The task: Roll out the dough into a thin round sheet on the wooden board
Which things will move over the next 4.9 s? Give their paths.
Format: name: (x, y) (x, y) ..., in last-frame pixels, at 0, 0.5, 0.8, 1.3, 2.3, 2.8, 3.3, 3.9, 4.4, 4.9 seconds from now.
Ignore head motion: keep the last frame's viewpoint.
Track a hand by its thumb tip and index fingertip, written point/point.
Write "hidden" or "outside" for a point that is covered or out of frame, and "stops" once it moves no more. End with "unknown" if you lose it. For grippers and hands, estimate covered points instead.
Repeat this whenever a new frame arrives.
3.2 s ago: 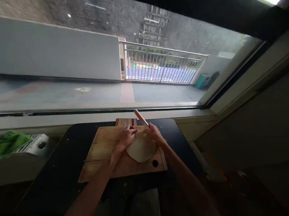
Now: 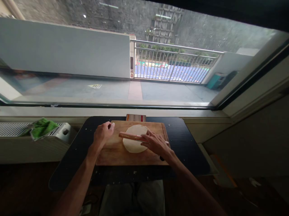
wooden rolling pin with red label: (142, 139) (138, 142) (138, 136) (138, 136) (137, 133) (137, 141) (139, 134) (139, 134) (138, 138) (139, 130)
left hand: (114, 124)/(113, 129) (124, 132)/(127, 124) (124, 125)/(126, 117) (124, 127)/(125, 118) (126, 123)/(125, 115) (124, 135)/(124, 126) (129, 122)/(127, 115) (129, 126)/(128, 117) (127, 131)/(124, 121) (132, 119)/(129, 112)
right hand: (142, 144)/(140, 138) (148, 138)/(148, 129) (151, 127)/(152, 121) (149, 130)/(150, 123) (150, 125)/(152, 117) (151, 138)/(153, 129) (151, 123)/(153, 116) (151, 128)/(152, 118) (150, 135)/(152, 124) (149, 120)/(151, 113)

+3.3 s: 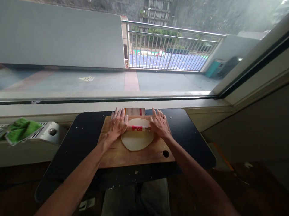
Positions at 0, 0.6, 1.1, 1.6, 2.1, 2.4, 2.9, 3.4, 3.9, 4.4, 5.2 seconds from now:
wooden rolling pin with red label: (138, 128) (138, 129) (138, 133) (138, 124) (136, 133) (136, 142) (137, 136) (137, 126) (137, 133) (137, 147) (137, 154)
left hand: (127, 117)/(124, 108) (127, 121)/(125, 110) (125, 126)/(121, 115) (129, 112)/(126, 105) (126, 127)/(123, 120) (125, 140)/(120, 130) (126, 129)/(123, 120) (130, 111)/(128, 107) (127, 128)/(124, 118) (128, 146)/(122, 134) (126, 161)/(123, 145)
right hand: (152, 117)/(153, 108) (151, 122)/(152, 111) (150, 129)/(152, 118) (149, 113)/(151, 105) (148, 128)/(149, 119) (148, 145)/(150, 131) (145, 131)/(149, 122) (147, 111)/(147, 107) (148, 128)/(150, 118) (150, 146)/(150, 134) (151, 157)/(149, 144)

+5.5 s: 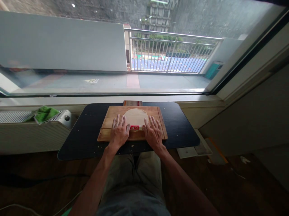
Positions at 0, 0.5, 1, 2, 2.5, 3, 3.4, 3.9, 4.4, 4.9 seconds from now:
wooden rolling pin with red label: (135, 128) (137, 118) (136, 117) (137, 120) (137, 115) (136, 121) (136, 127) (135, 117) (136, 118) (135, 126)
left hand: (129, 124)/(126, 116) (131, 108)/(128, 102) (129, 105)/(128, 102) (129, 113)/(129, 108) (129, 103)/(127, 99) (127, 117)/(124, 110) (124, 123)/(123, 117) (123, 106)/(122, 109) (126, 113)/(124, 118) (126, 121)/(124, 127)
right hand: (144, 125)/(144, 118) (145, 108)/(147, 103) (145, 106)/(146, 102) (145, 113)/(147, 105) (145, 101)/(147, 96) (147, 117)/(149, 110) (147, 123)/(149, 117) (147, 106)/(148, 110) (146, 111)/(146, 116) (145, 119)/(146, 124)

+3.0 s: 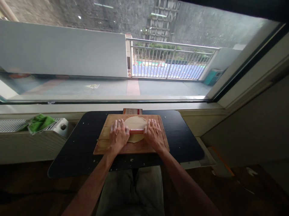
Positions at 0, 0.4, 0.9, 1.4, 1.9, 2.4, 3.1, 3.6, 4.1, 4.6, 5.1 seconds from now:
wooden rolling pin with red label: (135, 131) (135, 137) (134, 126) (135, 128) (134, 137) (135, 124) (135, 135) (134, 129) (135, 126) (134, 135) (133, 139)
left hand: (126, 126)/(123, 119) (123, 133)/(122, 126) (122, 114)/(121, 117) (125, 122)/(123, 127) (124, 131)/(122, 137) (129, 116)/(126, 120) (131, 130)/(128, 133) (127, 114)/(125, 118) (127, 110)/(127, 114) (127, 122)/(125, 121) (124, 128)/(123, 122)
right hand: (146, 126)/(149, 119) (147, 133)/(149, 127) (147, 114)/(148, 118) (146, 120)/(146, 125) (144, 129)/(146, 134) (142, 114)/(143, 120) (142, 128)/(143, 133) (142, 116)/(143, 122) (141, 117)/(142, 121) (142, 131)/(143, 135) (143, 129)/(144, 125)

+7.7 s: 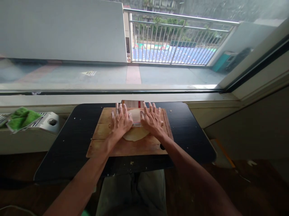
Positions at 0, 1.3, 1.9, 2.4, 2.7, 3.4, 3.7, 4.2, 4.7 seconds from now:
wooden rolling pin with red label: (135, 125) (159, 129) (160, 134) (168, 131) (158, 135) (135, 141) (133, 135) (134, 122) (134, 120)
round dough sheet: (135, 125) (137, 124) (142, 125) (141, 126) (140, 127) (132, 129) stops
left hand: (129, 113)/(125, 103) (127, 122)/(120, 118) (136, 122)/(127, 115) unknown
right hand: (142, 112)/(144, 103) (167, 138)/(166, 133) (168, 144)/(167, 139) (176, 145)/(173, 139) (167, 145)/(165, 141) (145, 143)/(141, 139) (142, 132)/(141, 125) (143, 114)/(143, 105) (142, 113)/(144, 101)

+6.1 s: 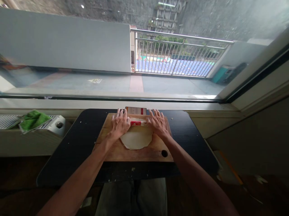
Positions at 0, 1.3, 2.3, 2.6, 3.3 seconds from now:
wooden rolling pin with red label: (136, 124) (136, 123) (138, 118) (138, 123) (136, 138)
left hand: (128, 117)/(126, 109) (129, 117)/(127, 110) (131, 111)/(131, 106) (131, 119)/(131, 114) (128, 138)/(130, 129)
right hand: (148, 117)/(149, 109) (149, 119)/(150, 112) (147, 111)/(149, 103) (149, 119)/(147, 115) (147, 136)/(148, 128)

